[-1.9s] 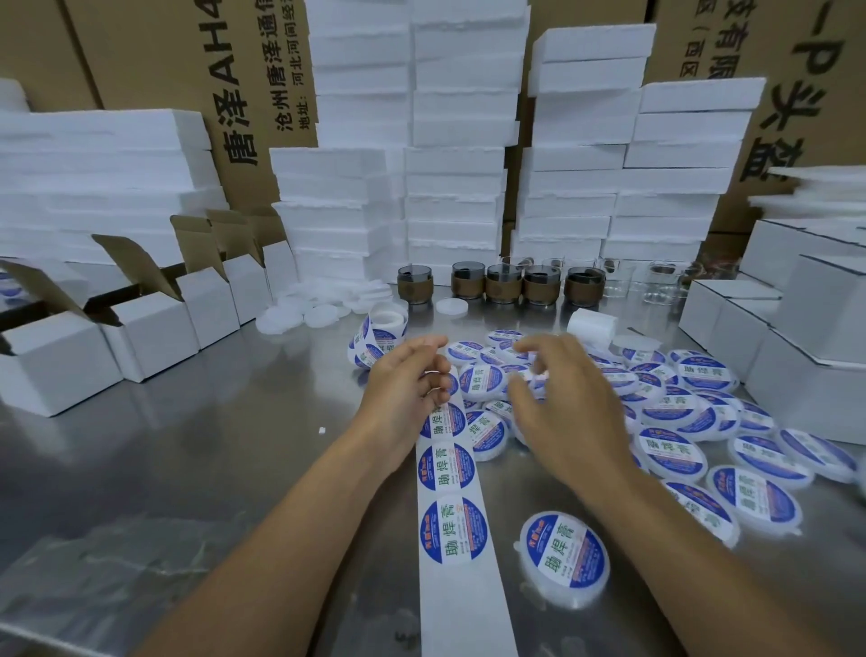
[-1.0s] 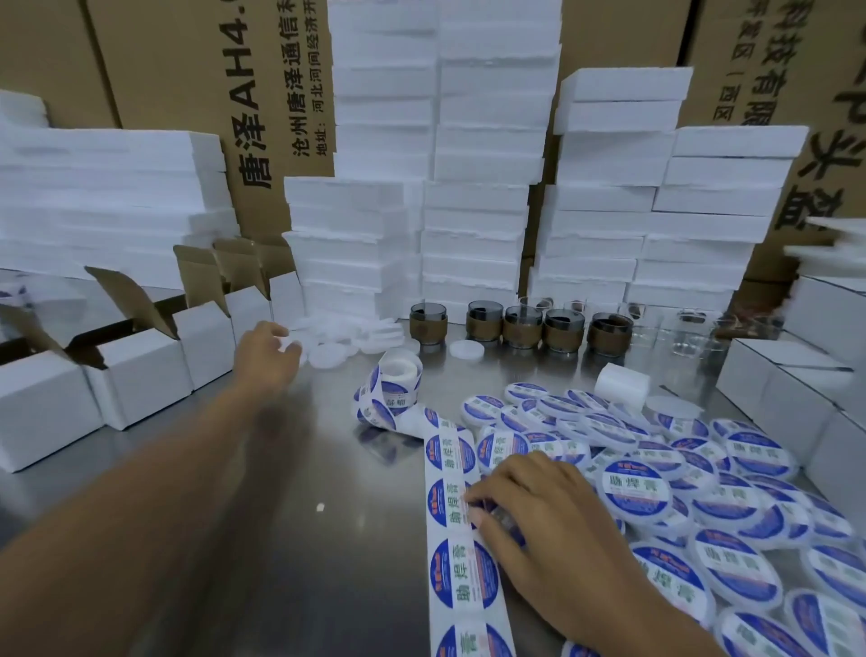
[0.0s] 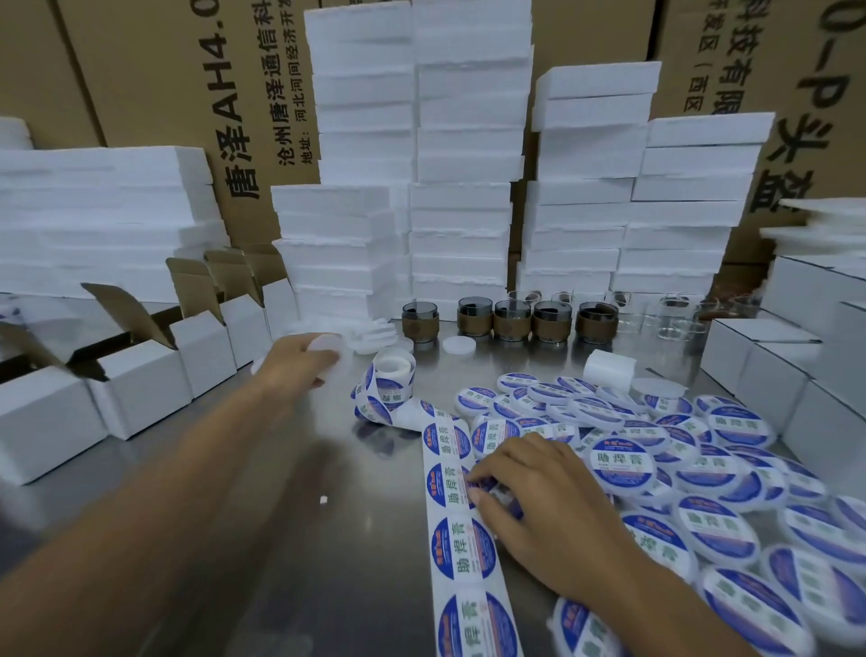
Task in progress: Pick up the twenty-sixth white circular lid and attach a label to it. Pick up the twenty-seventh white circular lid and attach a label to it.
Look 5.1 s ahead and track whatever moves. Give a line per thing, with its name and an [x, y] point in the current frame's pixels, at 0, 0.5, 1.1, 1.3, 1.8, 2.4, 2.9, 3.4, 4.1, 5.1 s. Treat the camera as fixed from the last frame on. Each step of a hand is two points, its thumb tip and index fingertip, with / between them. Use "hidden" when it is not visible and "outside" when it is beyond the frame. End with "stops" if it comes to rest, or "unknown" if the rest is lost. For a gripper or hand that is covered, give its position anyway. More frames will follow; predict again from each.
white circular lid: [329, 354] [459, 434] [438, 445] [423, 439] [447, 492] [450, 494] [446, 479] [432, 450] [399, 423] [482, 451]
label roll with backing strip: [460, 555] [460, 555] [454, 564] [487, 506] [498, 519] [506, 540] [508, 558] [506, 555] outside outside
round blue and white label: [476, 630] [476, 630] [467, 626] [495, 543] [497, 485] [498, 472] [492, 482] [517, 458] [481, 415] [480, 444]
round blue and white label: [463, 549] [463, 549] [457, 563] [494, 487] [501, 439] [504, 442] [499, 461] [507, 450] [469, 656] [469, 656]
round blue and white label: [451, 485] [451, 485] [451, 489] [485, 425] hidden hidden hidden hidden [463, 537] [463, 537]
left hand: [336, 350]/[341, 337] [456, 401]/[476, 393] [439, 411]/[454, 393] [430, 399]/[439, 385] [488, 434]/[493, 446] [481, 425]/[503, 447] [489, 424]/[485, 443] [469, 424]/[461, 438] [429, 387]/[424, 392] [436, 383]/[498, 412]
right hand: [464, 483]/[451, 466] [486, 464]/[481, 451] [451, 548]/[470, 476] [496, 460]/[518, 440] [502, 446]/[512, 430] [485, 481]/[497, 440] [496, 470]/[494, 458] [541, 432]/[537, 450] [528, 438]/[497, 418] [489, 444]/[503, 443]

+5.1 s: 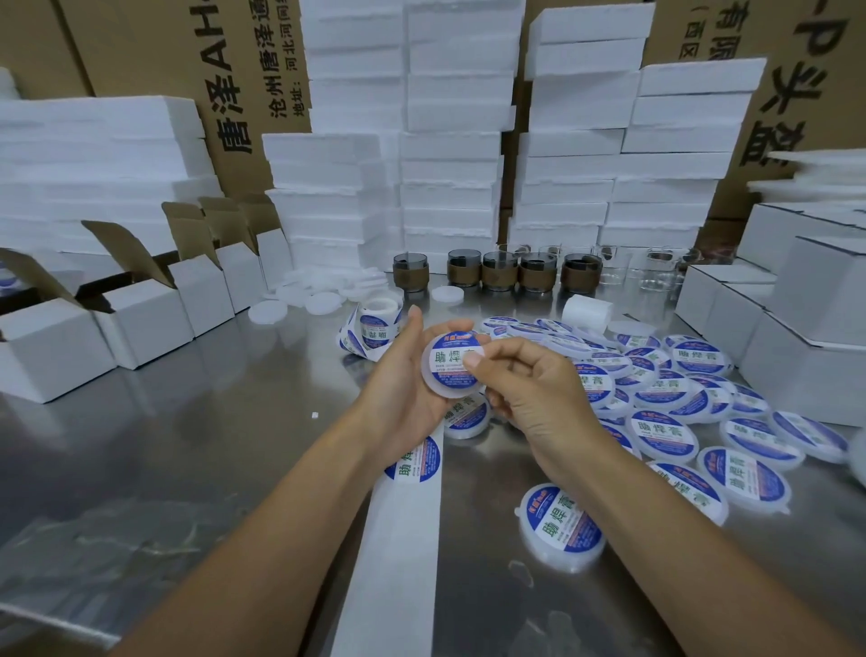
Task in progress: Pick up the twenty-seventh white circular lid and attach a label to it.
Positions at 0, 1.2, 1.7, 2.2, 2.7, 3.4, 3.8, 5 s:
white circular lid: [453, 363] [461, 369] [459, 366] [483, 356] [483, 344] [478, 342] [565, 349] hidden
round blue and white label: [453, 360] [461, 368] [459, 366] [483, 356] [483, 343] [478, 342] [565, 348] hidden
left hand: [416, 309]/[471, 333] [468, 371]/[488, 335] [462, 340]/[484, 329] [478, 352]/[492, 348] [487, 362]/[488, 337] [470, 340]/[485, 338] [438, 314]/[444, 312] [277, 302]/[264, 293]
right hand: [460, 357]/[473, 356] [471, 361]/[481, 364] [479, 341]/[496, 370] [498, 326]/[496, 343] [500, 329]/[502, 330] [500, 335]/[499, 327] [546, 337]/[567, 307] [523, 384]/[529, 378]

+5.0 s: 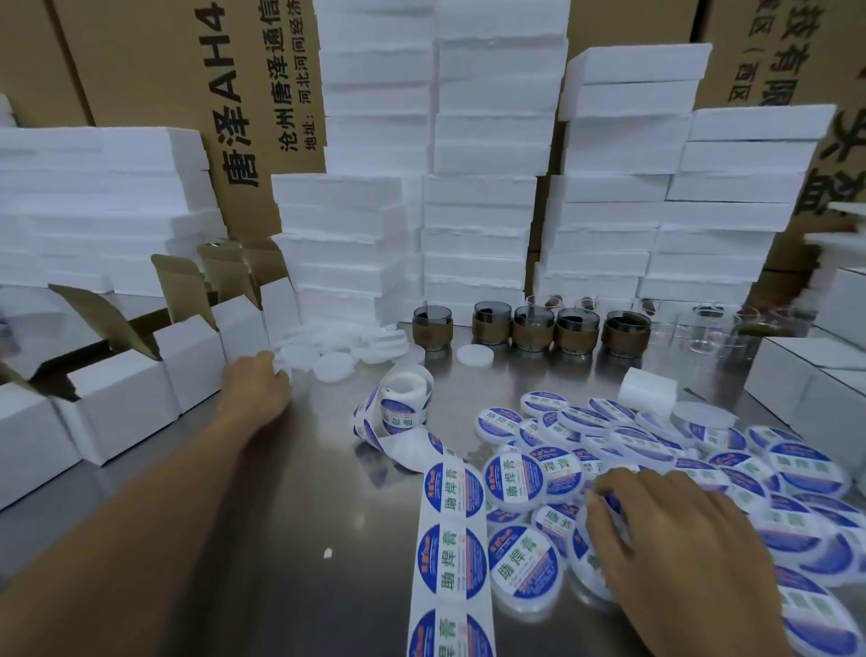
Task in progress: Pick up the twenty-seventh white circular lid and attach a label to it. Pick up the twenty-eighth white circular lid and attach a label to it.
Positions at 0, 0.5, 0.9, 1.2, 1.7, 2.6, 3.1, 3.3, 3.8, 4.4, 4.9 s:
white circular lid: [276, 366] [292, 359] [421, 462] [438, 537] [430, 540] [423, 532] [486, 586] [491, 597] [500, 612] [454, 547] [412, 519]
label roll with backing strip: [451, 582] [451, 582] [451, 582] [451, 582] [451, 582] [495, 571] [531, 581] [535, 602] [551, 648] outside outside
round blue and white label: [449, 641] [449, 641] [449, 641] [449, 641] [449, 641] [507, 586] [537, 527] [540, 533] [542, 530] [511, 547] [563, 483]
round blue and white label: [451, 559] [451, 559] [451, 559] [451, 559] [451, 559] [498, 490] [536, 446] [531, 453] [529, 462] [513, 454] [467, 509]
left hand: [281, 367]/[267, 354] [308, 364]/[306, 341] [420, 395]/[445, 383] [438, 449]/[457, 432] [432, 447]/[443, 446] [423, 437]/[434, 438] [505, 479]/[512, 488] [512, 485]/[522, 495] [516, 491]/[533, 511] [480, 471]/[489, 468] [432, 425]/[431, 427]
right hand: [596, 510]/[607, 506] [607, 514]/[617, 517] [534, 526]/[522, 492] [499, 560]/[497, 488] [450, 582]/[474, 510] [497, 524]/[531, 564] [542, 477]/[573, 488] [532, 495]/[549, 449] [526, 511]/[541, 484] [532, 526]/[527, 529] [588, 469]/[603, 506]

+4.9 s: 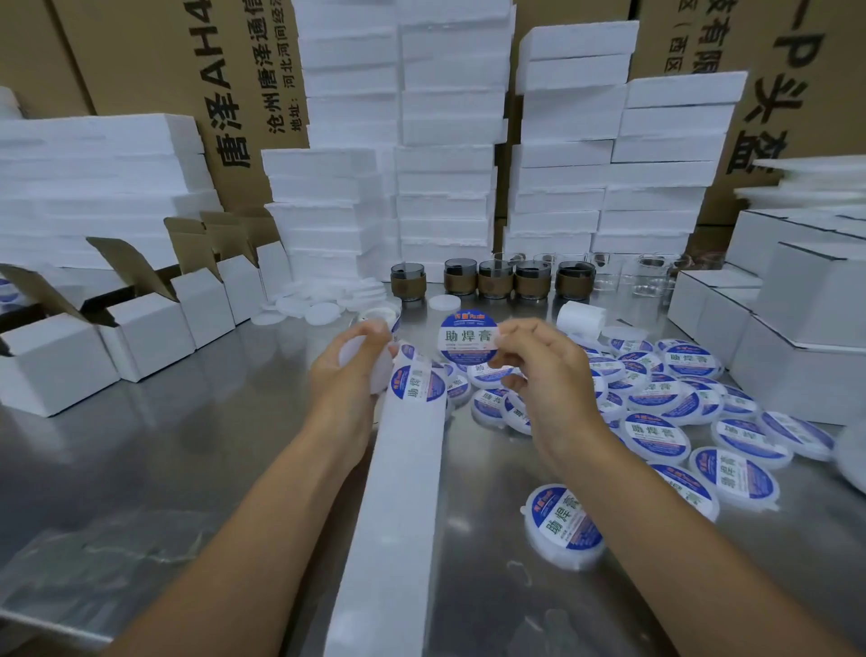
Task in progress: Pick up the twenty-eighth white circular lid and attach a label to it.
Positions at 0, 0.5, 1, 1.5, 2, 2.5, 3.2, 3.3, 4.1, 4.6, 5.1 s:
white circular lid: [365, 363] [381, 354] [427, 378] [433, 380] [434, 381] [439, 386] [444, 385] [456, 370] [458, 368] [439, 366] [535, 347]
round blue and white label: [468, 337] [471, 327] [429, 377] [432, 379] [433, 382] [438, 384] [444, 384] [456, 371] [458, 367] [438, 366] [534, 345]
left hand: [388, 322]/[389, 326] [348, 301]/[397, 315] [384, 321]/[448, 346] [398, 323]/[459, 348] [404, 322]/[464, 348] [453, 372]/[469, 352] [456, 364]/[478, 346] [460, 366]/[477, 357] [472, 386]/[471, 355] [437, 343]/[449, 343] [418, 333]/[426, 332]
right hand: [492, 336]/[491, 346] [489, 329]/[485, 327] [435, 368]/[449, 372] [439, 369]/[454, 375] [440, 371]/[454, 377] [447, 373]/[458, 379] [457, 352]/[456, 367] [468, 344]/[470, 357] [477, 348]/[477, 356] [441, 374]/[449, 340] [541, 341]/[550, 308]

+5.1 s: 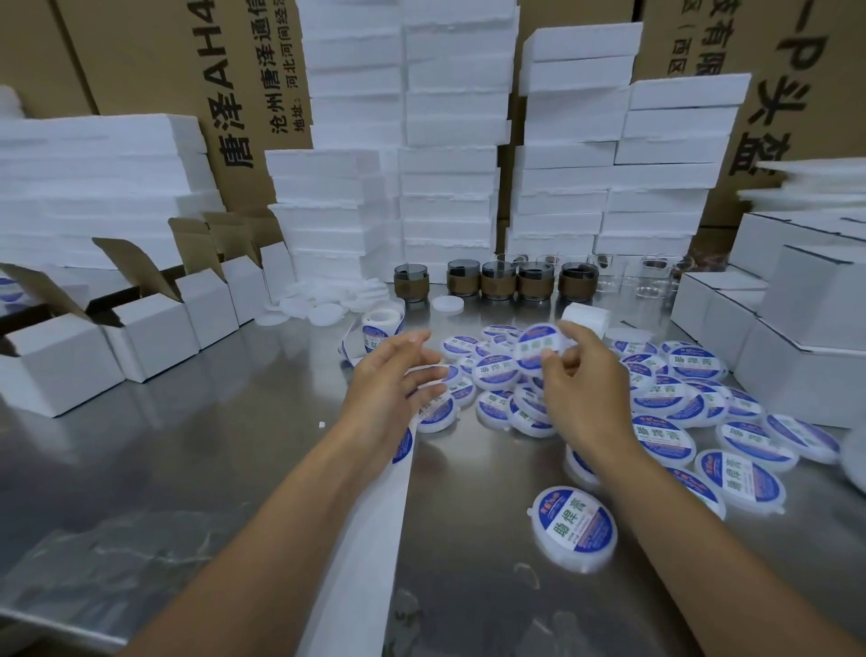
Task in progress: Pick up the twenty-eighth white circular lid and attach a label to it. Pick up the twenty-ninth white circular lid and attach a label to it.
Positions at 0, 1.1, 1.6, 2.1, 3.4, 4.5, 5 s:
white circular lid: [326, 314] [327, 309] [329, 299] [366, 310] [380, 354] [410, 387] [401, 380]
label roll with backing strip: [386, 489] [386, 489] [386, 489] [386, 489] [412, 454] [440, 438] [432, 438]
round blue and white label: [401, 444] [401, 444] [401, 444] [401, 444] [416, 422] [450, 394] [440, 395]
left hand: [424, 335]/[432, 333] [327, 300]/[303, 311] [339, 304]/[322, 292] [360, 291]/[376, 279] [389, 334]/[398, 318] [445, 353]/[456, 367] [434, 349]/[436, 363]
right hand: [547, 343]/[555, 309] [527, 377]/[539, 372] [523, 377]/[535, 376] [465, 399]/[471, 377] [425, 414]/[437, 383] [453, 373]/[456, 361] [457, 375]/[448, 370]

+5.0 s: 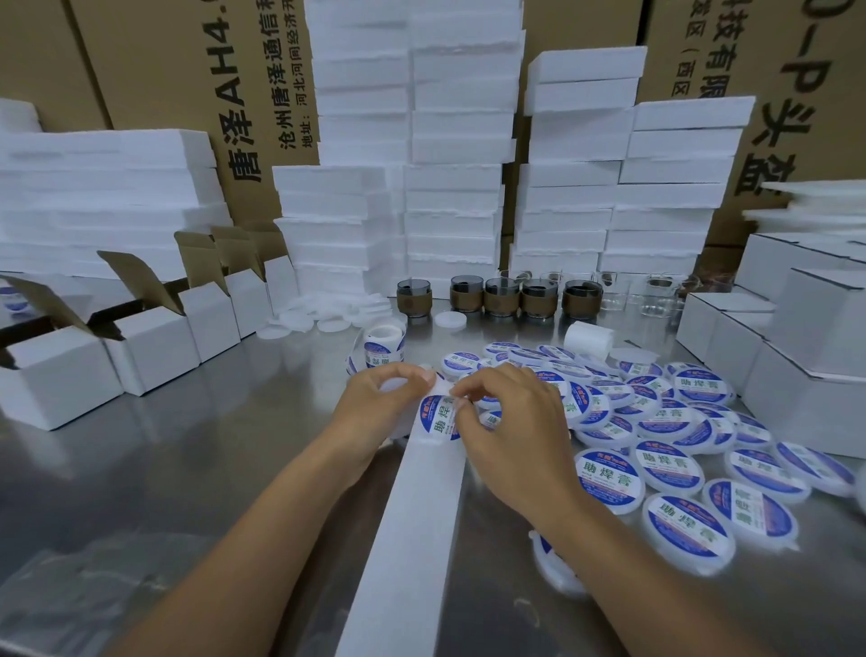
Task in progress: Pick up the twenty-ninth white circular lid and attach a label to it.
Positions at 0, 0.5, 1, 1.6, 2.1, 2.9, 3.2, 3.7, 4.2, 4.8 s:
white circular lid: [401, 401] [394, 396] [361, 360] [430, 393] [433, 396] [437, 402] [441, 398] [455, 388] [460, 375] [451, 370]
label roll with backing strip: [432, 461] [435, 455] [395, 496] stops
round blue and white label: [440, 416] [485, 382] [468, 340] [431, 391] [433, 396] [437, 400] [441, 397] [455, 388] [460, 373] [451, 369]
left hand: [435, 368]/[437, 382] [432, 364]/[428, 379] [341, 298]/[372, 316] [397, 330]/[456, 356] [400, 328]/[464, 357] [457, 388]/[474, 361] [456, 377]/[477, 351] [456, 373]/[474, 364] [462, 380]/[464, 361] [470, 391]/[467, 358]
right hand: [457, 397]/[449, 391] [506, 368]/[500, 381] [495, 345]/[483, 352] [439, 384]/[449, 387] [437, 389]/[451, 392] [447, 393]/[458, 398] [447, 385]/[474, 393] [472, 362]/[459, 374] [464, 371]/[474, 363] [472, 367]/[477, 366]

